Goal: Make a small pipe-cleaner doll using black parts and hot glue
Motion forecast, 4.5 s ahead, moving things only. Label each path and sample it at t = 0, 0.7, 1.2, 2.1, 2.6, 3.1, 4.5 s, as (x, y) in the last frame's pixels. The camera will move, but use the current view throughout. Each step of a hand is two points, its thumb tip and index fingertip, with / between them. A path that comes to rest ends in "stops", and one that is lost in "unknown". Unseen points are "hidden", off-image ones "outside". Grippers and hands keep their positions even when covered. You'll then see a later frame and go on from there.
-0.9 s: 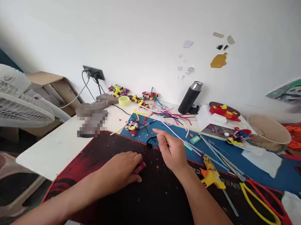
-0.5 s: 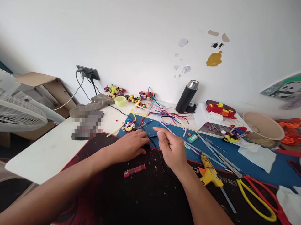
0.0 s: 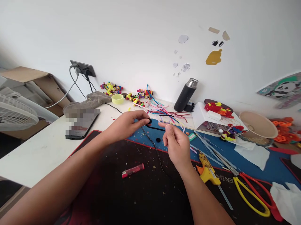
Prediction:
black pipe-cleaner coil: (149, 122) (147, 131) (146, 135) (157, 125) (153, 128) (155, 132) (153, 128)
left hand: (151, 119)/(149, 123) (153, 131)/(151, 134) (152, 128)/(152, 129) (155, 127)/(153, 129) (154, 130)/(150, 131) (156, 135)/(154, 139) (153, 130)/(146, 134)
right hand: (168, 125)/(158, 125) (156, 127)/(151, 134) (149, 133)/(148, 141) (156, 127)/(154, 137) (159, 126)/(156, 135) (157, 127)/(155, 133) (201, 155)/(197, 151)

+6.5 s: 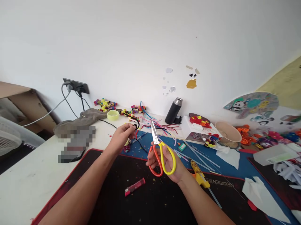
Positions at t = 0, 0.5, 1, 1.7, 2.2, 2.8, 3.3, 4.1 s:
red and yellow scissors: (159, 152) (160, 154) (161, 159) (160, 158) (161, 158) (162, 159) (170, 157) (245, 197)
black pipe-cleaner coil: (136, 126) (137, 127) (140, 130) (144, 135) (146, 136) (146, 137) (142, 134) (140, 131)
left hand: (138, 126)/(134, 132) (138, 127)/(134, 133) (141, 130)/(137, 136) (144, 135)/(139, 139) (147, 137)/(141, 141) (148, 138)/(142, 142) (144, 134)/(138, 139) (142, 131)/(137, 137)
right hand: (164, 144)/(152, 146) (157, 148)/(147, 150) (149, 154)/(143, 153) (149, 153)/(144, 152) (149, 152)/(144, 153) (148, 153)/(147, 156) (155, 149)/(151, 151) (227, 185)/(229, 188)

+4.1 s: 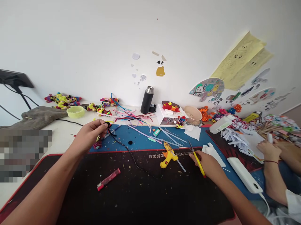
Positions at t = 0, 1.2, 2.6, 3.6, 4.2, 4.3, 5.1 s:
red and yellow scissors: (197, 159) (188, 159) stops
black pipe-cleaner coil: (108, 124) (98, 120) (106, 124) (120, 132) stops
left hand: (110, 124)/(105, 131) (99, 120)/(96, 124) (108, 123)/(104, 129) (122, 132)/(116, 138) (124, 133)/(117, 142) (125, 134)/(117, 143) (125, 132)/(120, 140)
right hand: (191, 154)/(193, 156) (158, 133)/(155, 131) (107, 151)/(107, 152) (122, 132)/(122, 135) (121, 132)/(123, 137) (120, 133)/(124, 137) (122, 131)/(124, 137)

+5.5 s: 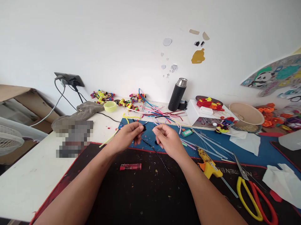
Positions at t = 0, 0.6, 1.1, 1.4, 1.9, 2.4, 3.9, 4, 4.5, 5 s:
black pipe-cleaner coil: (143, 128) (143, 129) (146, 133) (147, 135) (149, 136) (146, 132) (149, 134) (149, 134) (149, 137) (150, 137)
black pipe-cleaner coil: (156, 142) (157, 143) (155, 142) (153, 137) (152, 137) (152, 133) hidden hidden hidden hidden
left hand: (147, 126)/(141, 135) (146, 126)/(139, 135) (149, 131)/(142, 139) (149, 133)/(144, 139) (154, 135)/(150, 140) (150, 130)/(149, 133) (152, 135)/(149, 134) (153, 135)/(149, 135) (150, 136)/(148, 137) (153, 139)/(150, 141)
right hand: (154, 128)/(154, 133) (158, 142)/(158, 140) (156, 140)/(155, 143) (154, 134)/(155, 137) (151, 133)/(152, 136) (153, 132)/(155, 135) (150, 136)/(150, 136) stops

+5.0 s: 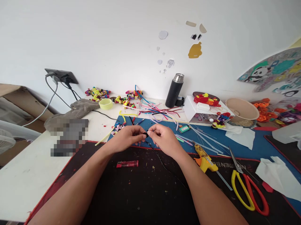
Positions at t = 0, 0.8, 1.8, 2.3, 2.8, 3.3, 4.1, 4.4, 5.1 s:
black pipe-cleaner coil: (146, 134) (144, 130) (153, 123) (149, 126) (147, 129) stops
black pipe-cleaner coil: hidden hidden (153, 136) (149, 131) (144, 124) (145, 125) stops
left hand: (149, 136)/(146, 138) (148, 131)/(142, 135) (151, 133)/(154, 131) (152, 136)/(154, 135) (147, 123)/(143, 127) stops
right hand: (149, 132)/(149, 134) (148, 130)/(149, 131) (156, 123)/(157, 128) (153, 127)/(153, 131) (150, 128)/(152, 134) (149, 130)/(150, 134) (147, 130)/(149, 134) (146, 131)/(147, 134) (148, 129)/(151, 134)

